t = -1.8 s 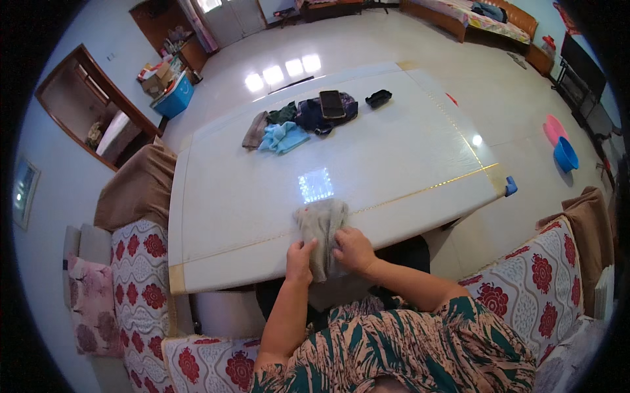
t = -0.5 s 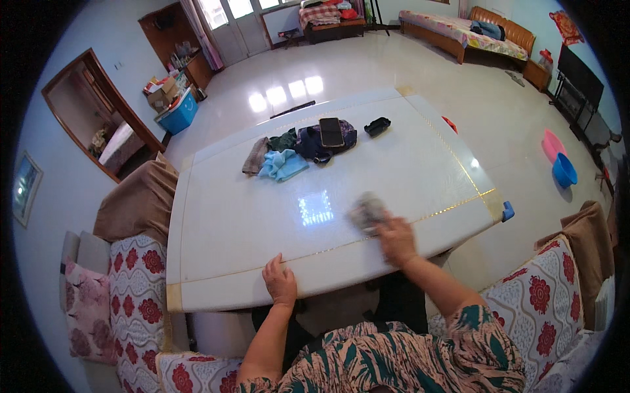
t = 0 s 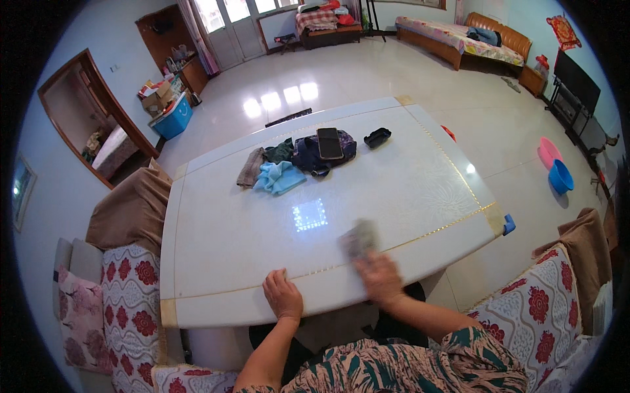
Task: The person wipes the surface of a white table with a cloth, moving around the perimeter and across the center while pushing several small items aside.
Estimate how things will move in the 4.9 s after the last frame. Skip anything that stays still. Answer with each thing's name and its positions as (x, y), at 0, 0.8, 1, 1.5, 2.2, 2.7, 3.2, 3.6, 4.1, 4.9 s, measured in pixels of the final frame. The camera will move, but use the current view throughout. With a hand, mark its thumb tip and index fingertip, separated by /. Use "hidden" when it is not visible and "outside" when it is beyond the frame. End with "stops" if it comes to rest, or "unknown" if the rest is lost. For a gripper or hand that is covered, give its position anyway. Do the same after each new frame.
gray wiping cloth: (359, 241) (462, 214) (408, 235) (287, 223) (374, 183) (430, 159) (462, 208) (487, 213) (310, 273) (325, 203)
left hand: (287, 282)/(282, 270) (302, 283)/(287, 268) (308, 285)/(292, 268) (300, 286)/(288, 270) (297, 289)/(285, 272) (292, 292)/(281, 275) (293, 284)/(283, 270) (293, 283)/(284, 268) (296, 283)/(286, 268) (303, 282)/(291, 267)
right hand: (367, 275)/(358, 260) (456, 240)/(459, 223) (410, 267)/(407, 250) (307, 237)/(300, 232) (374, 215)/(365, 205) (438, 176)/(433, 169) (455, 237)/(454, 223) (486, 235)/(487, 227) (342, 297)/(333, 289) (328, 233)/(320, 221)

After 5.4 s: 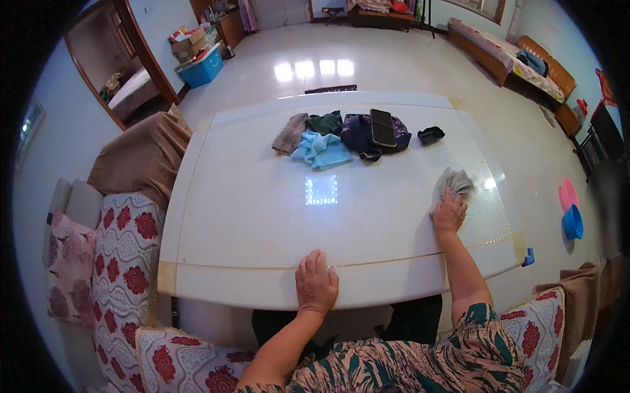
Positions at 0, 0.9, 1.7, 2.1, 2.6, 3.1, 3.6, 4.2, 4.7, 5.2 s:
gray wiping cloth: (455, 186) (283, 221) (180, 218) (185, 256) (345, 198) (174, 227) (190, 265) (246, 247) (166, 253) (235, 244)
left hand: (331, 271)/(321, 252) (320, 236)/(289, 227) (190, 238)/(185, 226) (207, 278)/(193, 264) (339, 227)/(344, 207) (184, 240)/(176, 231) (213, 284)/(199, 271) (250, 274)/(247, 257) (181, 268)/(169, 257) (251, 277)/(239, 255)
right hand: (439, 204)/(447, 190) (361, 250)/(365, 226) (370, 254)/(370, 228) (370, 250)/(370, 225) (365, 253)/(367, 226) (374, 255)/(374, 229) (367, 248)/(368, 224) (402, 255)/(407, 232) (404, 261)/(408, 238) (402, 262)/(406, 239)

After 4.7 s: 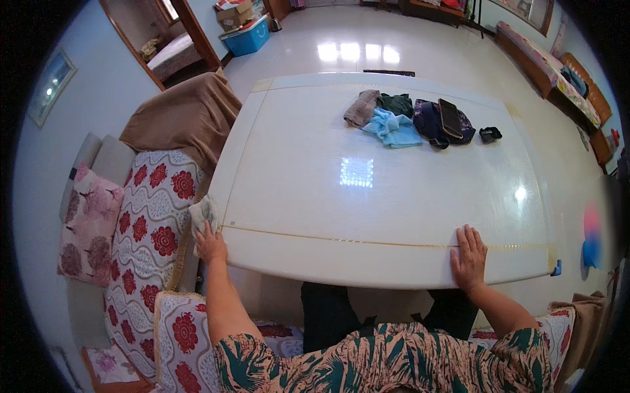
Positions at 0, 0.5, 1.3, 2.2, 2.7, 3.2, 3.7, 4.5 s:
gray wiping cloth: (204, 216) (289, 213) (397, 210) (353, 218) (370, 170) (524, 212) (366, 225) (480, 228)
left hand: (218, 233)/(206, 220) (300, 250)/(292, 225) (338, 241)/(331, 224) (339, 241)/(324, 224) (335, 248)/(326, 237) (333, 248)/(325, 234) (323, 243)/(319, 232) (321, 241)/(314, 230)
right hand: (455, 252)/(462, 229) (452, 252)/(460, 230) (382, 254)/(385, 229) (364, 259)/(355, 241) (389, 191)/(383, 180) (515, 235)/(519, 222) (385, 246)/(380, 235) (468, 262)/(473, 244)

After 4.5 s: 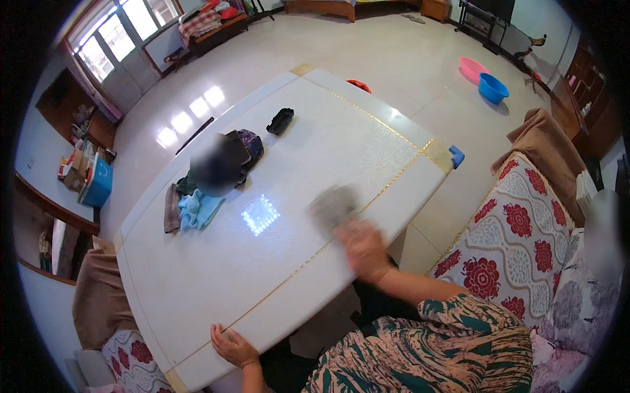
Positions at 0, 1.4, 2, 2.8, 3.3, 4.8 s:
gray wiping cloth: (335, 209) (344, 107) (262, 186) (384, 163) (209, 310) (241, 292)
left hand: (228, 331)/(218, 327) (235, 342)/(223, 336) (236, 334)/(224, 329) (239, 323)/(226, 318) (231, 327)/(212, 325) (272, 313)/(250, 299)
right hand: (352, 246)/(340, 229) (342, 129)/(340, 114) (266, 224)/(259, 205) (377, 188)/(375, 172) (243, 325)/(228, 320) (298, 266)/(285, 245)

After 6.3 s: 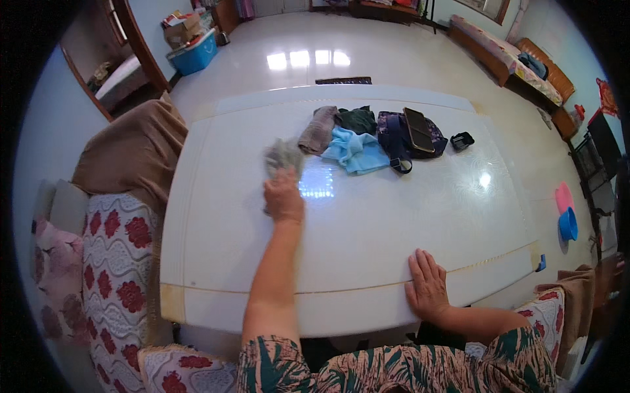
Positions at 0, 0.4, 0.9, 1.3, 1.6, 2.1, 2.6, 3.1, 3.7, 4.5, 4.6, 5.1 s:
gray wiping cloth: (283, 160) (314, 244) (274, 245) (340, 264) (175, 269) (229, 190) (408, 229) (408, 232) (496, 238) (472, 178) (495, 187) (520, 243)
left hand: (289, 187)/(291, 168) (295, 276)/(301, 258) (285, 275)/(282, 261) (320, 294)/(328, 276) (188, 291)/(175, 275) (241, 213)/(237, 193) (411, 261)/(407, 237) (353, 276)/(342, 259) (402, 286)/(392, 258) (387, 289)/(384, 268) stops
right hand: (410, 286)/(414, 258) (405, 276)/(411, 250) (438, 263)/(451, 242) (443, 263)/(455, 243) (442, 267)/(455, 246) (440, 276)/(456, 253) (431, 271)/(442, 250) (407, 270)/(410, 253) (477, 267)/(483, 252) (478, 201)/(473, 191) (498, 211)/(495, 200) (505, 262)/(511, 252)

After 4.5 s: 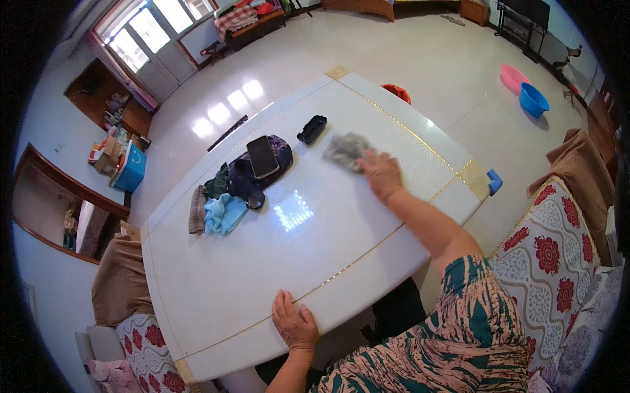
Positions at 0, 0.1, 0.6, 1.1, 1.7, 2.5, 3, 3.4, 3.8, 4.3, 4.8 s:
gray wiping cloth: (349, 152) (385, 140) (450, 177) (336, 232) (290, 271) (405, 210) (414, 196) (287, 292) (330, 265) (329, 188) (264, 308)
left hand: (302, 308)/(286, 293) (302, 308)/(286, 293) (300, 304)/(285, 290) (297, 303)/(284, 288) (297, 305)/(282, 291) (298, 305)/(284, 290) (259, 320)/(244, 310) (234, 334)/(220, 329) (235, 339)/(224, 332) stops
right hand: (370, 170)/(361, 163) (404, 161)/(395, 151) (444, 209)/(444, 194) (363, 250)/(356, 245) (323, 285)/(312, 279) (408, 250)/(406, 235) (427, 227)/(423, 216) (322, 318)/(306, 309) (361, 283)/(350, 277) (334, 221)/(326, 209) (298, 312)/(288, 308)

